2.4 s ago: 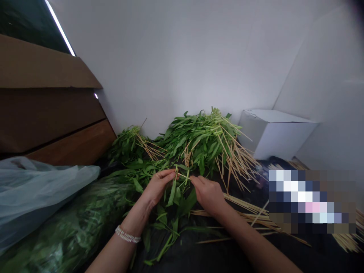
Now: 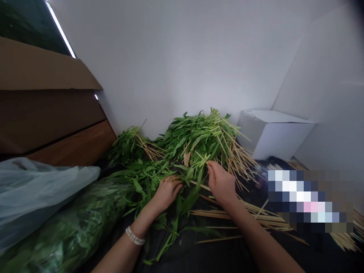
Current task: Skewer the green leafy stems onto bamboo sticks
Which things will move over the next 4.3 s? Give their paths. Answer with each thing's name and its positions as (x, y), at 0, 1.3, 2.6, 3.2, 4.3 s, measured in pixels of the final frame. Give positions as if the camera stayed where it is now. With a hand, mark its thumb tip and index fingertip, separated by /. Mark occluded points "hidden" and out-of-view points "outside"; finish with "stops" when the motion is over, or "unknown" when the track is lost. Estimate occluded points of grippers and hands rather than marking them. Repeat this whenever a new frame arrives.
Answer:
bamboo skewer with threaded greens: (205, 162) (201, 164) (188, 177) stops
green leafy stem: (191, 171) (187, 177) (179, 192) stops
green leafy stem: (177, 202) (178, 202) (168, 197) (166, 193) (165, 195)
left hand: (184, 185)/(187, 186) (179, 192)/(179, 190) (181, 179)/(181, 176) (176, 174)/(176, 172) (178, 175)/(177, 175)
right hand: (211, 167)/(206, 164) (207, 170)/(202, 166) (194, 182)/(190, 179) stops

